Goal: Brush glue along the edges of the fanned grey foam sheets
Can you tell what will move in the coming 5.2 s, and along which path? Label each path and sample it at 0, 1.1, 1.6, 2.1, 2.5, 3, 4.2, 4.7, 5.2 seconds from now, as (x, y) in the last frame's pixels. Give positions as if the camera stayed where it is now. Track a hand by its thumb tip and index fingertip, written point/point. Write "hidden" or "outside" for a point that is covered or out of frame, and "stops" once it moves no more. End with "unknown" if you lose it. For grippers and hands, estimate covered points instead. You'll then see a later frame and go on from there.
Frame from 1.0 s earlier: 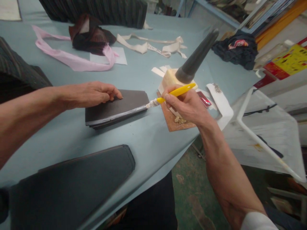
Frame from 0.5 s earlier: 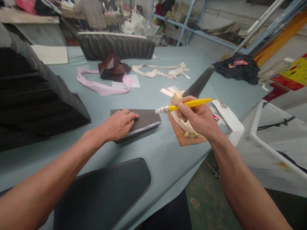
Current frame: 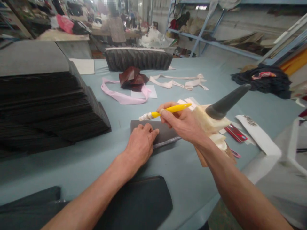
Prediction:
yellow-handled glue brush: (166, 112) (145, 112) (146, 111) (156, 112) (163, 112) (177, 113) (201, 116) (156, 110) (147, 111)
right hand: (158, 110)/(159, 115) (137, 113)/(141, 117) (137, 112)/(142, 116) unknown

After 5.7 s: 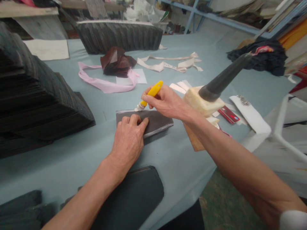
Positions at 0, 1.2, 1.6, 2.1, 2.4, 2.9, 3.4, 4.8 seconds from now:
yellow-handled glue brush: (149, 96) (202, 105) (219, 131) (221, 148) (228, 155) (262, 193) hidden hidden
tapered grey foam sheet: (144, 123) (144, 123) (144, 123) (146, 122) (147, 118) (143, 111) (105, 179) hidden
left hand: (137, 129)/(146, 121) (148, 135)/(145, 118) (147, 138)/(144, 117) (148, 136)/(144, 117) (141, 134)/(145, 118) (131, 121)/(135, 116) (57, 210)/(60, 213) unknown
right hand: (141, 97)/(145, 103) (193, 106)/(193, 112) (214, 127)/(202, 131) (216, 144)/(207, 146) (217, 150)/(211, 150) (236, 183)/(229, 177) unknown

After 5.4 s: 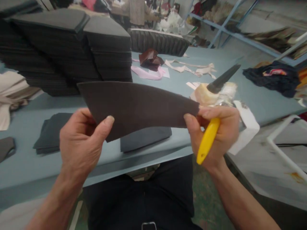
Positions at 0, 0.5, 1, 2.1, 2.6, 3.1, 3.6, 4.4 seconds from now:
yellow-handled glue brush: (214, 125) (183, 121) (178, 121) (178, 125) stops
tapered grey foam sheet: (140, 109) (138, 119) (141, 124) (145, 130) stops
left hand: (112, 119)/(104, 116) (114, 125)/(98, 112) (118, 126)/(121, 122) (125, 134)/(126, 130) (125, 133)/(126, 131) (125, 134)/(126, 130) (125, 134)/(126, 131) (126, 135)/(127, 133)
right hand: (186, 115)/(199, 120) (166, 119)/(175, 120) (162, 121)/(171, 120) (164, 125)/(173, 124) stops

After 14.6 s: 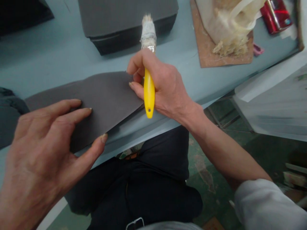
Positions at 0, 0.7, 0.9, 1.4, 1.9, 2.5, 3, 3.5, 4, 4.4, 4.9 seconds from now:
yellow-handled glue brush: (149, 67) (150, 80) (149, 80) (150, 83) (150, 83) (153, 77) (150, 75) (150, 74) (152, 76) (151, 77) (138, 88)
tapered grey foam sheet: (91, 107) (90, 112) (91, 114) (91, 113) (101, 118) (100, 108) (101, 107) (102, 106) (102, 105) (98, 109) (95, 110)
right hand: (135, 87)/(129, 77) (136, 88)/(130, 80) (135, 89)/(130, 81) (135, 89)/(131, 82) (136, 89)/(134, 83) (140, 90)/(137, 80) (137, 90)/(134, 79) (137, 89)/(135, 80) (138, 89)/(137, 78) (138, 87)/(135, 76) (132, 87)/(123, 91)

